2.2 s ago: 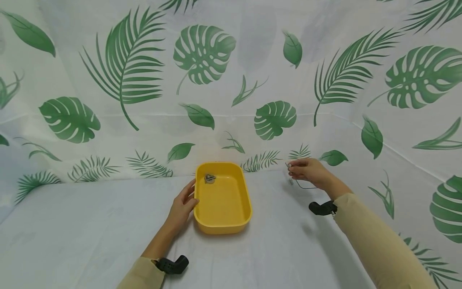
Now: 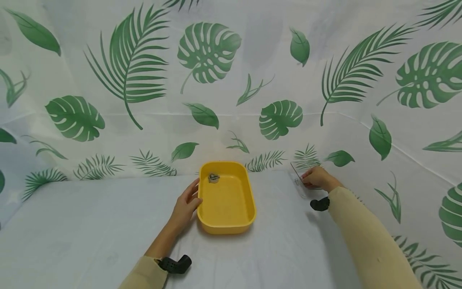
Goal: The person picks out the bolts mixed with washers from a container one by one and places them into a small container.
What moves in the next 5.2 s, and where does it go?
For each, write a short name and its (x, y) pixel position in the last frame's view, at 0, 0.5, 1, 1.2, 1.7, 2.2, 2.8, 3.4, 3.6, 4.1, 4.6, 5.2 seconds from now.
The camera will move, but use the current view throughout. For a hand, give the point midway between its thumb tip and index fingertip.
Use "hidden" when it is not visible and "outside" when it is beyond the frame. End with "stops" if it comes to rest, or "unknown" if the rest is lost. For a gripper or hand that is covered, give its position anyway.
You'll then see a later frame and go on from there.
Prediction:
right hand: (309, 181) (309, 182) (309, 179) (308, 173) (298, 161) (272, 157) (244, 163) (227, 172) (224, 174) (222, 175) (217, 177) (214, 176)

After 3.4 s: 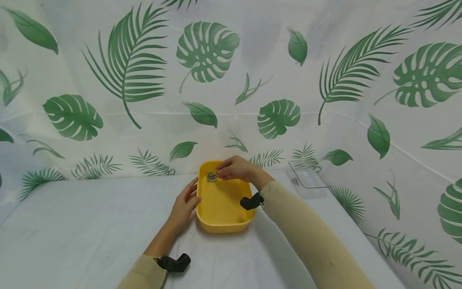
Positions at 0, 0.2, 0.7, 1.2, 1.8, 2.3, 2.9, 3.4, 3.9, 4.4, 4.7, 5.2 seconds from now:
small silver bolt: hidden hidden hidden hidden hidden (201, 179) (202, 179) (203, 178) (210, 175) (228, 170) (242, 168) (264, 165)
right hand: (226, 171) (223, 173) (221, 175) (216, 176) (213, 176) (210, 179) (209, 179) (210, 179) (218, 177) (235, 171) (248, 167) (272, 165)

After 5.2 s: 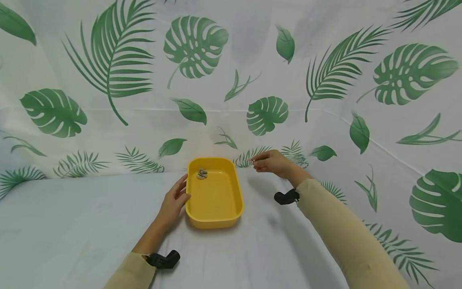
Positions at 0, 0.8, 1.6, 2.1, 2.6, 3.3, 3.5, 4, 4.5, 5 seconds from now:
small silver bolt: (253, 162) (286, 162) (294, 169) (289, 170) (288, 171) hidden hidden hidden hidden hidden
right hand: (261, 161) (293, 161) (301, 167) (296, 168) (294, 172) (294, 175) (294, 175) (294, 165) (284, 155) (261, 158)

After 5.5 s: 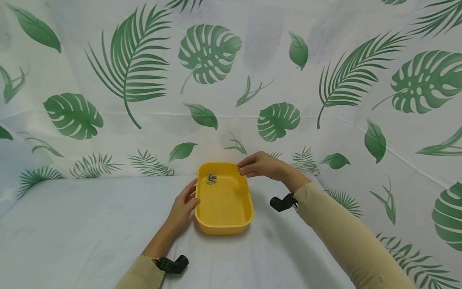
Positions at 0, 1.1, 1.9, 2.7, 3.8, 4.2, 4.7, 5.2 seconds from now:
small silver bolt: hidden hidden (203, 183) (201, 185) (202, 185) (205, 184) (214, 182) (230, 181)
right hand: (246, 169) (222, 174) (214, 178) (211, 181) (209, 180) (213, 178) (220, 177) (235, 174)

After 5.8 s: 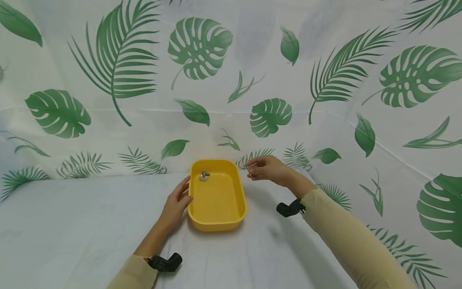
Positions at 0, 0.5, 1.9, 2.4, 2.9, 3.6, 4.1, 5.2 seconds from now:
small silver bolt: (250, 175) (268, 174) (300, 174) (297, 176) (295, 180) hidden hidden hidden
right hand: (255, 168) (273, 167) (306, 168) (303, 170) (302, 174) (299, 178) (299, 178) (277, 157)

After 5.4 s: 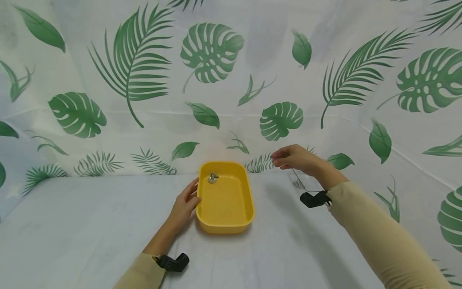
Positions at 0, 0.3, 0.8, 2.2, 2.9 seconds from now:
right hand: (278, 161) (265, 159) (243, 163) (224, 174) (221, 176)

